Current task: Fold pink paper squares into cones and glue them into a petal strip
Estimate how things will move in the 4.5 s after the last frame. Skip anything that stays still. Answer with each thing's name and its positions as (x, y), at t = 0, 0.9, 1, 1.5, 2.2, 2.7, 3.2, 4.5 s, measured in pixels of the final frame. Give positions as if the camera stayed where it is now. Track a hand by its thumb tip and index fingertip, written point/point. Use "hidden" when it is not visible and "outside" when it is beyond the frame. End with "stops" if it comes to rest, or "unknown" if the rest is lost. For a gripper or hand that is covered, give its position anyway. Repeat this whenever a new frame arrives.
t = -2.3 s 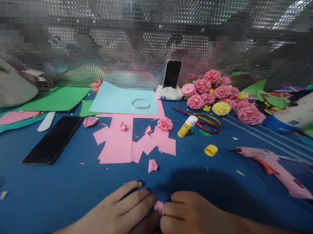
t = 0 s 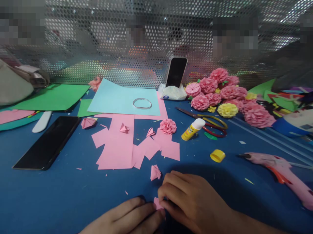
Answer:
folded pink paper cone: (158, 204) (158, 204) (159, 204) (158, 206) (157, 206) (158, 204) (159, 206) (173, 184)
right hand: (161, 196)/(165, 203) (172, 213)/(176, 222) (174, 215)/(174, 221) (159, 201)/(158, 201) (159, 204)/(161, 209) (168, 215)/(168, 217) (159, 222)/(159, 205) (180, 187)/(184, 191)

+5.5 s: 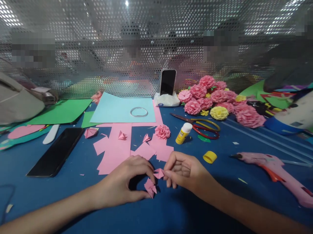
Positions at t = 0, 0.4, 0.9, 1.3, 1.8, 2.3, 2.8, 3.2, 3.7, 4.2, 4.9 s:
folded pink paper cone: (159, 174) (161, 181) (160, 182) (159, 182) (158, 188) (161, 182) (160, 187) (159, 188) (160, 186) (160, 185) (160, 184)
pink paper petal strip: (150, 188) (150, 187) (149, 186) (149, 197) (149, 197) (145, 183) (131, 184) (130, 185) (133, 175) (141, 168) (142, 168)
left hand: (156, 199)/(157, 184) (155, 195)/(156, 184) (152, 193)/(154, 183) (153, 212)/(156, 196) (155, 210)/(158, 196) (147, 186)/(151, 182) (139, 169)/(143, 172) (124, 189)/(136, 189) (136, 188)/(138, 182) (143, 168)/(150, 165) (146, 175)/(145, 166)
right hand: (162, 176)/(168, 173) (164, 177)/(165, 180) (165, 183)/(171, 182) (164, 181)/(167, 183) (160, 192)/(161, 191) (163, 182)/(164, 181) (161, 186)/(165, 185) (162, 186)/(164, 187) (162, 187)/(165, 186) (163, 187)/(165, 185) (162, 184)/(165, 182)

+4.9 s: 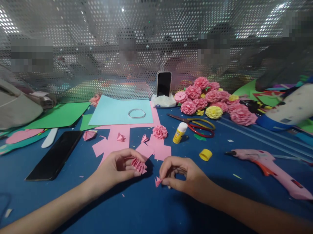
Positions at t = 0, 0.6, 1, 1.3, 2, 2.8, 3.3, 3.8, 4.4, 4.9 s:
folded pink paper cone: (158, 181) (157, 191) (157, 193) (157, 191) (157, 192) (157, 192) (157, 193) (156, 192) (156, 194) hidden
pink paper petal strip: (139, 166) (145, 182) (147, 183) (146, 183) (147, 187) (148, 190) (149, 191) (150, 191) (151, 193) (151, 185)
left hand: (144, 173)/(143, 165) (148, 184)/(151, 180) (146, 184)/(153, 182) (146, 183)/(153, 182) (147, 184)/(155, 185) (149, 189)/(157, 188) (153, 192)/(157, 190) (154, 192)/(158, 188) (157, 195)/(157, 191) (157, 192)/(155, 185)
right hand: (160, 181)/(162, 180) (157, 191)/(160, 189) (157, 192)/(160, 190) (158, 191)/(161, 190) (157, 192)/(160, 190) (156, 191)/(159, 190) (156, 191)/(159, 189) (156, 191)/(160, 190) (157, 192)/(159, 192) (152, 194)/(158, 187)

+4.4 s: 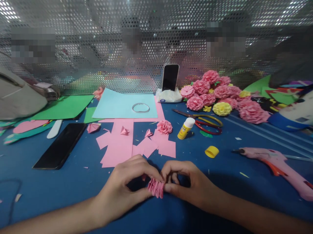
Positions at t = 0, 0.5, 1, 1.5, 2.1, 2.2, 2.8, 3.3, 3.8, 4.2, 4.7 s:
pink paper petal strip: (156, 188) (156, 179) (156, 178) (158, 182) (160, 183) (161, 185) (161, 184) (161, 181) (160, 186) (159, 180) (157, 185)
left hand: (162, 189)/(163, 186) (162, 187)/(160, 180) (162, 185)/(160, 176) (163, 193)/(161, 180) (163, 191)/(155, 180) (163, 191)/(155, 183) (162, 187)/(155, 180) (165, 190)/(161, 182) (159, 189)/(154, 199) (161, 186)/(153, 205) (165, 189)/(163, 214)
right hand: (162, 187)/(164, 187) (157, 188)/(163, 182) (159, 191)/(164, 181) (158, 189)/(163, 187) (157, 189)/(163, 191) (156, 189)/(163, 192) (158, 195)/(157, 173) (161, 186)/(163, 181) (161, 188)/(165, 187) (160, 184)/(162, 178) (160, 183)/(159, 183)

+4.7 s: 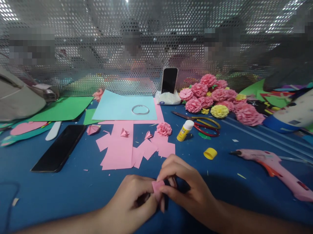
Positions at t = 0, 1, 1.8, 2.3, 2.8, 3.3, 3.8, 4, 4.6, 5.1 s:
pink paper petal strip: (158, 187) (147, 174) (145, 168) (147, 171) (145, 169) (145, 168) (142, 165) (143, 165) (150, 177) (150, 179)
left hand: (165, 190)/(164, 216) (159, 173)/(145, 202) (151, 169)/(158, 191) (156, 171)/(146, 201) (152, 166)/(157, 194) (152, 168)/(156, 193) (147, 163)/(154, 188) (146, 166)/(155, 188) (156, 181)/(156, 200) (156, 181)/(148, 200)
right hand: (160, 185)/(160, 185) (149, 176)/(151, 176) (152, 168)/(149, 167) (152, 170)/(156, 174) (150, 170)/(153, 173) (149, 169)/(153, 175) (148, 169)/(148, 172) (154, 163)/(149, 166) (146, 180)/(149, 175) (148, 176)/(152, 177)

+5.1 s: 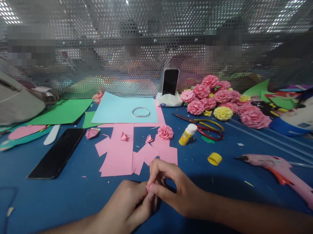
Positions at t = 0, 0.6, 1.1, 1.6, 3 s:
pink paper petal strip: (150, 189) (148, 178) (150, 183) (163, 212) (161, 208)
left hand: (157, 191)/(148, 211) (153, 180)/(142, 205) (155, 189)/(148, 217) outside outside/(166, 217)
right hand: (148, 186)/(152, 187) (157, 163)/(151, 158) (149, 185)/(150, 186) (164, 208)/(165, 215) (182, 140)/(175, 133)

